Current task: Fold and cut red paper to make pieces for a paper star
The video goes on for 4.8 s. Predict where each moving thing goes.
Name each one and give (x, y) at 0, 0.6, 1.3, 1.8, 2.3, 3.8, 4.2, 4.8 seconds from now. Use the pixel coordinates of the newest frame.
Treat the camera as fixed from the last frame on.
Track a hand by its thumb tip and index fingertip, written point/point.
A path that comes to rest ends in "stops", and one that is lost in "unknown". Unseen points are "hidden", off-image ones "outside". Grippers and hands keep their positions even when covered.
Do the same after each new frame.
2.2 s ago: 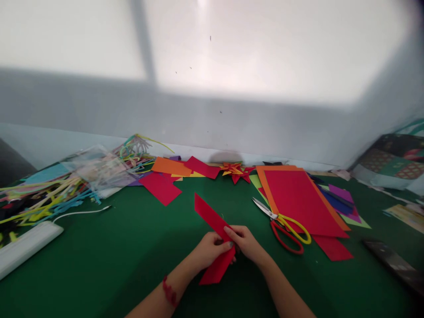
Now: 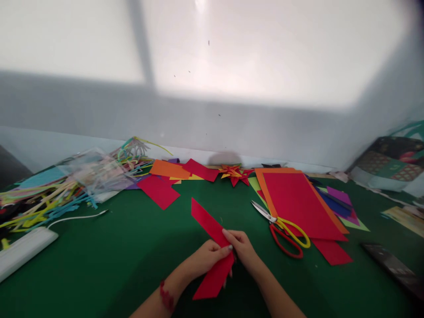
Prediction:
folded red paper strip: (223, 241) (217, 244) (226, 219) (221, 223) (220, 232) (218, 234) (218, 237) (218, 240)
left hand: (229, 245)/(232, 268) (221, 230)/(220, 241) (227, 249)/(227, 222) (215, 224)/(215, 222) (218, 228)/(218, 231) (215, 226)/(215, 232) (217, 233)/(218, 232) (215, 231)/(216, 230)
right hand: (225, 231)/(228, 247) (223, 239)/(225, 248) (228, 231)/(226, 236) (234, 221)/(227, 218) (226, 228)/(225, 226) (227, 232)/(224, 233) stops

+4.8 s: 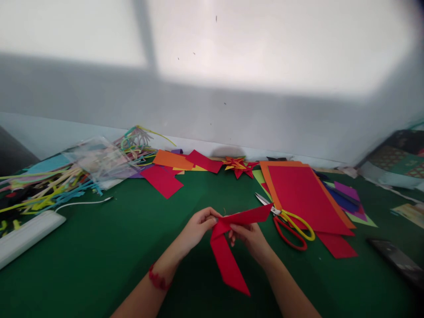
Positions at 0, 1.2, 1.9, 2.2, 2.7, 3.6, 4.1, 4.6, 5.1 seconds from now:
folded red paper strip: (223, 229) (229, 250) (225, 244) (226, 244) (228, 248) (229, 253) (230, 259) (231, 258) (225, 258)
left hand: (219, 219)/(220, 219) (218, 216)/(217, 217) (219, 220)/(221, 216) (220, 219)/(221, 214) (220, 218)/(220, 220) (222, 221)/(220, 228) (225, 224)/(222, 230) (224, 224)/(221, 230) (228, 236)/(229, 235)
right hand: (231, 225)/(227, 224) (231, 234)/(221, 227) (226, 227)/(226, 235) (226, 226)/(229, 233) (226, 223)/(227, 232) (228, 223)/(231, 236) (229, 227)/(231, 240) (228, 229)/(231, 242) (230, 224)/(230, 235)

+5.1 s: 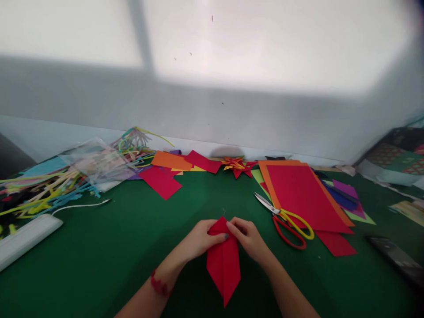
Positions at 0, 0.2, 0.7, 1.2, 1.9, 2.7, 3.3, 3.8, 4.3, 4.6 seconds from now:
folded red paper strip: (224, 259) (225, 263) (225, 264) (226, 266) (220, 265) (221, 260) (226, 234) (231, 212) (217, 214) (220, 213)
left hand: (227, 236)/(228, 235) (228, 242)/(229, 242) (228, 245)/(227, 243) (229, 246)/(223, 252) (227, 244)/(228, 243) (228, 248)/(230, 246) (222, 232)/(217, 234) (210, 205)/(212, 208) (228, 225)/(227, 221) (224, 218)/(224, 221)
right hand: (229, 224)/(229, 235) (228, 225)/(229, 235) (225, 227)/(226, 234) (226, 228)/(234, 240) (226, 228)/(232, 239) (229, 234)/(237, 240) (237, 227)/(238, 230) (244, 212)/(245, 216) (231, 219)/(230, 223) (232, 218)/(232, 222)

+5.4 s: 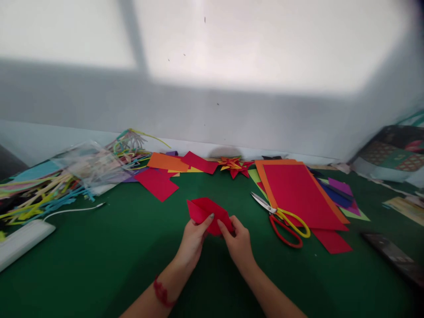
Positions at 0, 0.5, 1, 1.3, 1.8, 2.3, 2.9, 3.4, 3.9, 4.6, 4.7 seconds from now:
folded red paper strip: (212, 214) (209, 213) (210, 214) (210, 213) (209, 213) (211, 215) (220, 211) stops
left hand: (213, 215)/(212, 212) (212, 215)/(209, 212) (211, 216)/(209, 212) (211, 216)/(209, 213) (212, 216)/(209, 213) (214, 219)/(211, 215) (218, 221)/(217, 221) stops
right hand: (221, 224)/(221, 228) (217, 227)/(213, 225) (217, 227)/(217, 229) (217, 227)/(217, 229) (215, 230)/(215, 228) (214, 231)/(213, 227) (229, 215)/(221, 220) (227, 216)/(220, 221) (223, 220)/(221, 222) stops

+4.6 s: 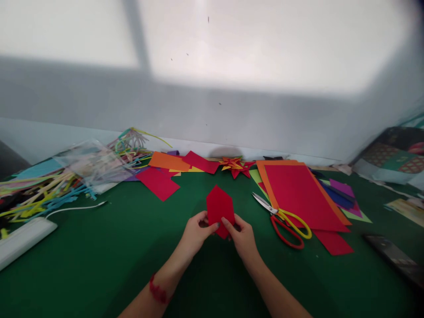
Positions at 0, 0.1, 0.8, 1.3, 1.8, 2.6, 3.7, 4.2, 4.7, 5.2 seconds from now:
folded red paper strip: (220, 210) (220, 210) (226, 208) (222, 227) (229, 229) (225, 232) (229, 228) (231, 222) (224, 219) (223, 217)
left hand: (220, 224)/(218, 219) (220, 224)/(218, 219) (227, 229)/(227, 227) (214, 218)/(218, 222) (224, 233)/(230, 229) (229, 233)/(231, 242) (225, 225)/(230, 228) (223, 231)/(228, 215) (219, 217)/(224, 225) (222, 221)/(219, 215)
right hand: (225, 220)/(222, 220) (224, 221)/(221, 219) (228, 217)/(226, 217) (233, 217)/(231, 215) (235, 213)/(233, 210) (228, 219)/(235, 198) (234, 212)/(229, 209) (242, 206)/(240, 216) (231, 218)/(230, 207) (228, 220)/(224, 208)

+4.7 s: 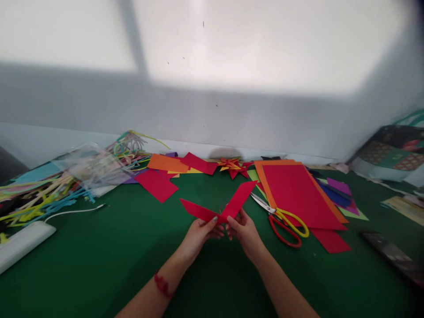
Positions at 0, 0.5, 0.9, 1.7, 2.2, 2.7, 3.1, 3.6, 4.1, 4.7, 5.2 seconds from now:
folded red paper strip: (222, 219) (221, 218) (221, 219) (221, 219) (221, 220) (222, 220) (223, 226) (221, 226) (221, 229) (226, 218) (215, 222)
left hand: (216, 218)/(222, 226) (220, 222)/(217, 216) (219, 223)/(214, 214) (220, 219)/(220, 243) (217, 217)/(220, 237) (216, 218)/(217, 221) (214, 215)/(219, 228) (215, 217)/(212, 228) (215, 216)/(215, 224) (219, 223)/(223, 217) (213, 216)/(215, 221)
right hand: (228, 218)/(228, 208) (226, 220)/(222, 209) (223, 223)/(219, 213) (222, 226)/(220, 215) (222, 230)/(221, 212) (224, 228)/(228, 214) (225, 227)/(227, 224) (228, 227)/(225, 221) (225, 233)/(220, 228) (228, 219)/(227, 223) (238, 212)/(232, 208)

